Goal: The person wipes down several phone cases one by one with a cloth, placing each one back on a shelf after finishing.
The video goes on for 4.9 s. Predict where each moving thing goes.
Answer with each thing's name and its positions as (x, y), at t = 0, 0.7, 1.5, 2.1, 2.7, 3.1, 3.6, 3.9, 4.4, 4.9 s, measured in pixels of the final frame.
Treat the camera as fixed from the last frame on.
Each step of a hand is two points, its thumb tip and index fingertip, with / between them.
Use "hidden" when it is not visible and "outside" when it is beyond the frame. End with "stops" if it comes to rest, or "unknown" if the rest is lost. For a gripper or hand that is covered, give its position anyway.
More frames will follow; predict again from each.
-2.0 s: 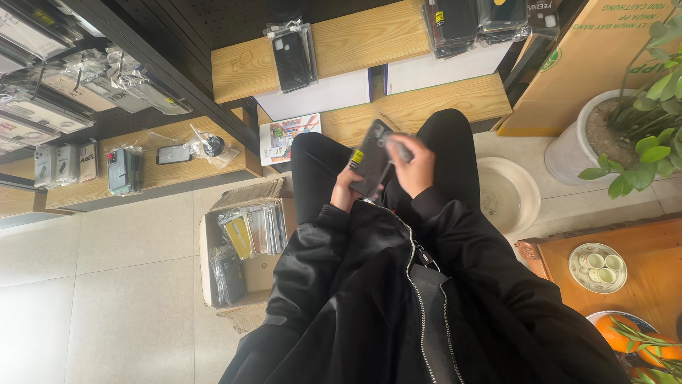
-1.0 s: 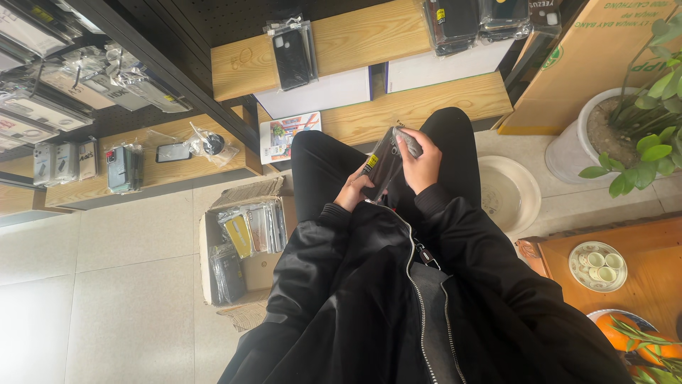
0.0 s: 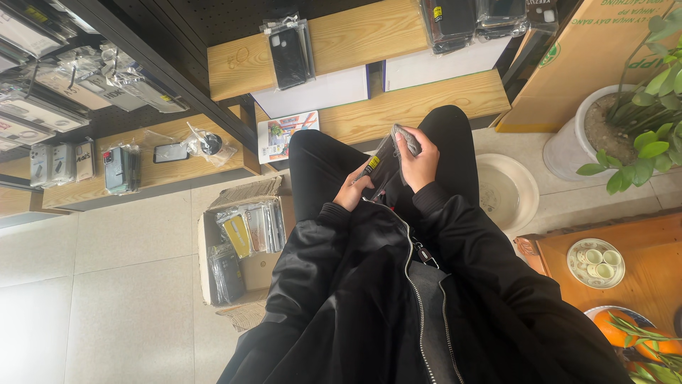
black phone case in plastic sleeve with yellow sticker: (383, 163) (366, 153) (352, 149) (367, 151) (374, 165) (371, 164) (367, 155) (359, 149) (356, 148) (353, 147)
gray cleaning cloth: (407, 140) (401, 145) (377, 163) (380, 161) (395, 149) (382, 157) (385, 156) (371, 170) (374, 165) (379, 159)
left hand: (374, 186)/(381, 158) (355, 174)/(357, 150) (342, 166)/(347, 156) (343, 151)/(360, 154) (351, 153)/(371, 154) (349, 154)/(370, 155) (338, 151)/(359, 148) (327, 152)/(346, 145) stops
right hand: (398, 134)/(400, 128) (388, 140)/(390, 132) (362, 165)/(362, 158) (366, 161)/(366, 154) (382, 146)/(383, 140) (369, 157)/(367, 151) (372, 154)/(371, 148) (359, 175)/(356, 168) (360, 170)/(358, 163) (367, 160)/(366, 153)

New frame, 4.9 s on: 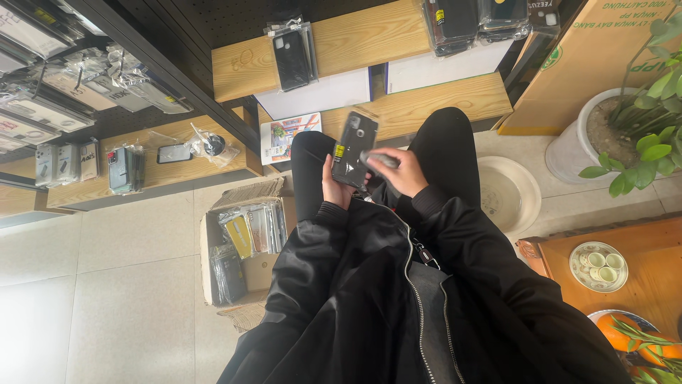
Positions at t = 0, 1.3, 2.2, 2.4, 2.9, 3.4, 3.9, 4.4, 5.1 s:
black phone case in plastic sleeve with yellow sticker: (355, 148) (373, 159) (374, 159) (381, 161) (383, 161) (383, 158) (372, 150) (385, 162) (363, 145)
gray cleaning cloth: (380, 160) (411, 141) (390, 150) (408, 139) (409, 137) (405, 144) (377, 166) (416, 136) (393, 145)
left hand: (329, 155)/(349, 151) (355, 160)/(373, 165) (370, 148)/(376, 154) (362, 158)/(378, 156) (373, 147)/(385, 155) (358, 152)/(380, 150) (345, 151)/(367, 146) (361, 159)/(380, 151) (335, 153)/(359, 150)
right hand: (369, 161)/(368, 154) (399, 135)/(404, 129) (374, 147)/(377, 141) (398, 132)/(399, 126) (397, 132)/(400, 125) (391, 139)/(394, 132) (359, 166)/(355, 159) (404, 128)/(405, 121) (380, 142)/(382, 136)

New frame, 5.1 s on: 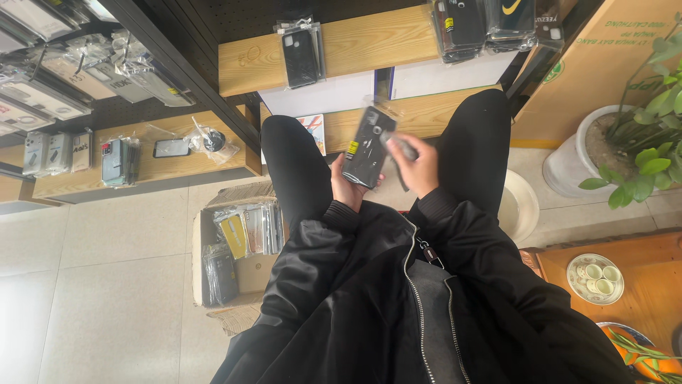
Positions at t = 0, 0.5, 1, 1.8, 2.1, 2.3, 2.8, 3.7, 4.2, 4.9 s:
black phone case in plastic sleeve with yellow sticker: (370, 146) (378, 154) (369, 138) (359, 136) (365, 135) (371, 137) (373, 138) (386, 151) (386, 144) (385, 152)
gray cleaning cloth: (402, 147) (402, 147) (397, 158) (394, 156) (388, 160) (403, 148) (405, 148) (409, 144) (395, 151) (410, 144)
left hand: (342, 152)/(366, 152) (359, 155)/(373, 150) (364, 151)/(364, 137) (360, 154)/(345, 141) (352, 148)/(352, 142) (354, 148)/(360, 146) (355, 148)/(363, 145) (382, 157)/(380, 146) (378, 158)/(375, 140) (383, 165)/(381, 143)
right hand: (388, 143)/(391, 137) (391, 142)/(391, 136) (384, 146)/(383, 139) (379, 150)/(379, 144) (371, 156)/(370, 150) (387, 141)/(389, 135) (390, 141)/(390, 135) (394, 136)/(396, 129) (378, 147)/(379, 140) (397, 136)/(396, 129)

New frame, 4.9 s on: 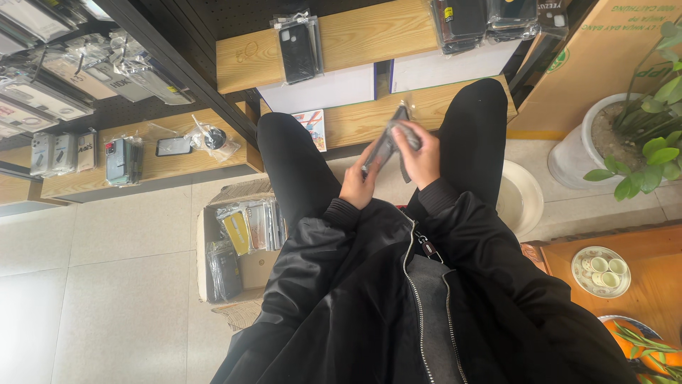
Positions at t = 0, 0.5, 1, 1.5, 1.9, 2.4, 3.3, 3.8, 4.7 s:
black phone case in plastic sleeve with yellow sticker: (384, 146) (390, 151) (382, 136) (376, 133) (371, 130) (377, 134) (390, 146) (363, 129) (387, 143)
gray cleaning cloth: (408, 138) (421, 131) (425, 131) (413, 135) (391, 146) (388, 152) (426, 131) (385, 154) (429, 128)
left hand: (381, 159)/(379, 138) (385, 163)/(386, 145) (371, 151)/(368, 135) (363, 145)/(366, 142) (360, 146)/(361, 138) (366, 150)/(365, 139) (381, 154)/(380, 139) (349, 152)/(352, 146) (378, 151)/(379, 144)
right hand: (395, 130)/(394, 123) (412, 121)/(414, 115) (416, 119)/(418, 113) (399, 125)/(400, 119) (375, 142)/(373, 136) (371, 149)/(370, 142) (415, 120)/(418, 113) (367, 152)/(364, 145) (417, 117)/(421, 111)

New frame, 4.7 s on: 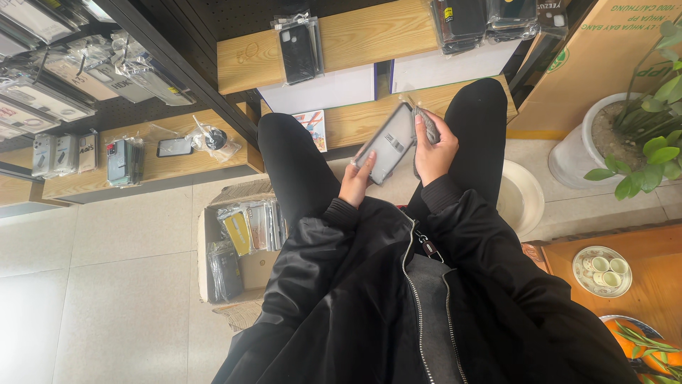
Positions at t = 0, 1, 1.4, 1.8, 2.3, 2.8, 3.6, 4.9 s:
black phone case in plastic sleeve with yellow sticker: (387, 143) (383, 140) (378, 137) (369, 137) (390, 148) (388, 141) (377, 136) (381, 135)
gray cleaning cloth: (428, 128) (407, 137) (405, 137) (403, 138) (427, 127) (386, 151) (413, 130) (403, 168)
left hand: (378, 151)/(379, 143) (372, 150)/(370, 138) (366, 146)/(366, 140) (349, 147)/(352, 148) (388, 157)/(390, 144) (375, 157)/(373, 142) (362, 149)/(361, 141) (398, 173)/(385, 138)
right hand: (417, 117)/(420, 111) (391, 131)/(390, 124) (392, 131)/(390, 125) (388, 131)/(390, 124) (416, 116)/(419, 112) (370, 150)/(367, 144) (398, 124)/(402, 118) (390, 133)/(389, 143)

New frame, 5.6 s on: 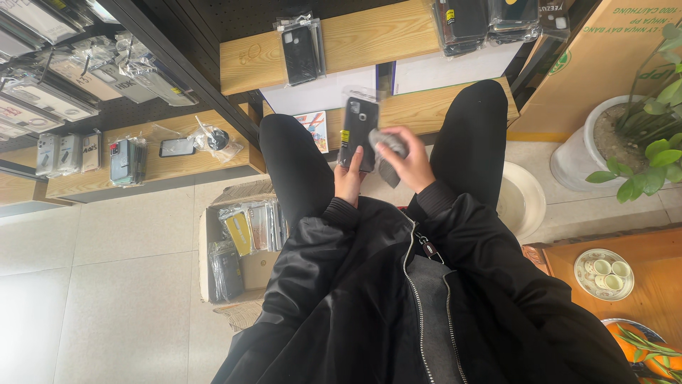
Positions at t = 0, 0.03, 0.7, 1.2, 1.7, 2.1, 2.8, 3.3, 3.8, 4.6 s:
black phone case in plastic sleeve with yellow sticker: (359, 133) (362, 132) (381, 146) (357, 133) (380, 125) (330, 81) (296, 49) stops
gray cleaning cloth: (389, 150) (385, 153) (400, 141) (395, 160) (399, 173) (394, 165) (397, 155) (433, 78) (449, 67) (415, 140)
black phone case in plastic sleeve with yellow sticker: (467, 18) (467, 18) (467, 18) (467, 18) (467, 18) (467, 18) (467, 18) (467, 18) (461, 24) (354, 92)
left hand: (363, 148)/(363, 144) (364, 149)/(365, 144) (384, 164)/(386, 162) (354, 151)/(352, 144) (363, 149)/(367, 150) (325, 112)/(317, 115) (302, 77)/(273, 62) (315, 111)/(302, 89) (317, 112)/(311, 93) (373, 115)/(370, 125)
right hand: (377, 145)/(381, 131) (374, 147)/(378, 134) (388, 136)/(387, 127) (393, 133)/(391, 141) (381, 141)/(385, 147) (387, 138)/(384, 142) (387, 134)/(387, 138) (439, 48)/(439, 50) (452, 34)/(466, 52) (399, 123)/(401, 119)

